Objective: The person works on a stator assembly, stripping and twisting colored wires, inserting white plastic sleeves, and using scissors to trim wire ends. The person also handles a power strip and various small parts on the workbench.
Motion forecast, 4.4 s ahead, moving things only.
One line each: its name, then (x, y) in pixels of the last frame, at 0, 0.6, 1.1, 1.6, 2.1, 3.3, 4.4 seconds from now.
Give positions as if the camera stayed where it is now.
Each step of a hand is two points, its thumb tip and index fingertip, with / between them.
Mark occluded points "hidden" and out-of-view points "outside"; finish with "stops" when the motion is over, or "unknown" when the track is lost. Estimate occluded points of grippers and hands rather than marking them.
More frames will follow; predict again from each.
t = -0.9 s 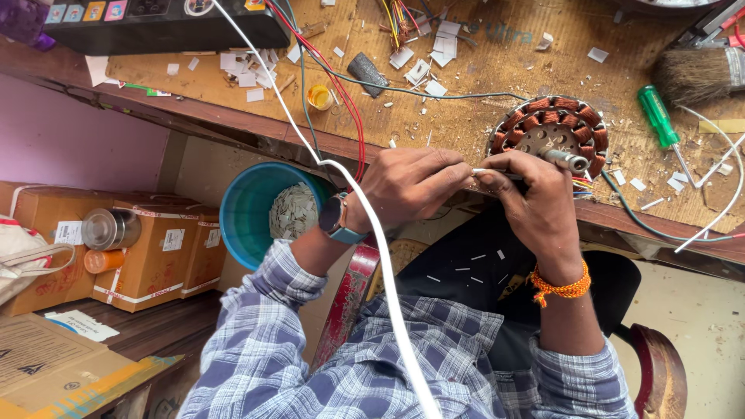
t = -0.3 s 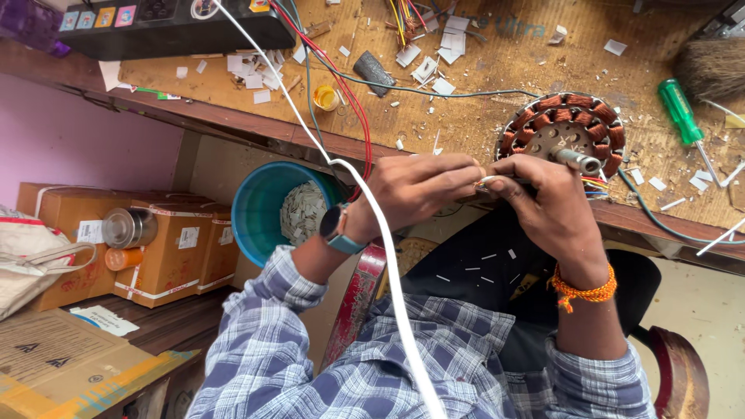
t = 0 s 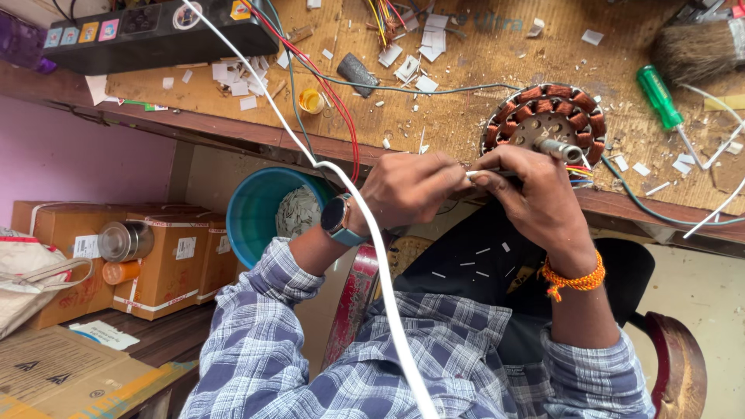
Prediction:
bundle of colored stator wires with white sleeves: (475, 175) (488, 174) (481, 165) (483, 165) (481, 171) (487, 172) (529, 188)
left hand: (459, 185)/(458, 172) (409, 160)/(423, 182) (468, 150)/(464, 172) (460, 162)/(464, 169) (455, 182)/(452, 175) (471, 177)/(463, 171) (370, 201)/(373, 204)
right hand: (477, 177)/(479, 167) (492, 171)/(497, 168) (484, 166)/(486, 160) (474, 169)/(476, 158) (467, 167)/(476, 172) (485, 173)/(490, 168) (493, 256)/(481, 264)

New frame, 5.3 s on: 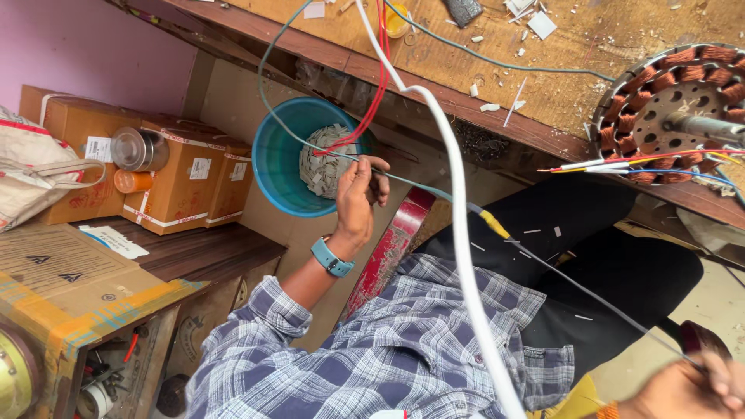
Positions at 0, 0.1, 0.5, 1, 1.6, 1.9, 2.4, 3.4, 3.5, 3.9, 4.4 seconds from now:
bundle of colored stator wires with white sleeves: (623, 163) (623, 163) (623, 163) (623, 163) (623, 163) (623, 163) (623, 163) (612, 178) (611, 179) (616, 175) (619, 177)
grey lead wire with yellow tape: (491, 222) (480, 213) (468, 212) (570, 297) (571, 266) (560, 259) (572, 252) (563, 219) (546, 211) (544, 194) (545, 202)
left hand: (361, 161)/(383, 170) (356, 158)/(375, 167) (396, 179)/(371, 197) (551, 273)/(579, 228) (573, 284)/(578, 284) (560, 273)/(559, 272) (557, 257)/(574, 240) (517, 210)/(517, 181) (523, 203)/(524, 187) (525, 204)/(530, 189) (528, 208)/(540, 207)
right hand: outside outside (721, 362)/(715, 340) (552, 362)/(554, 352) (587, 280)/(585, 264) (574, 275)/(570, 261) (590, 264)/(572, 260) (568, 234)/(572, 228) (550, 223)/(559, 214) (553, 208)/(558, 193) (550, 220)/(554, 205)

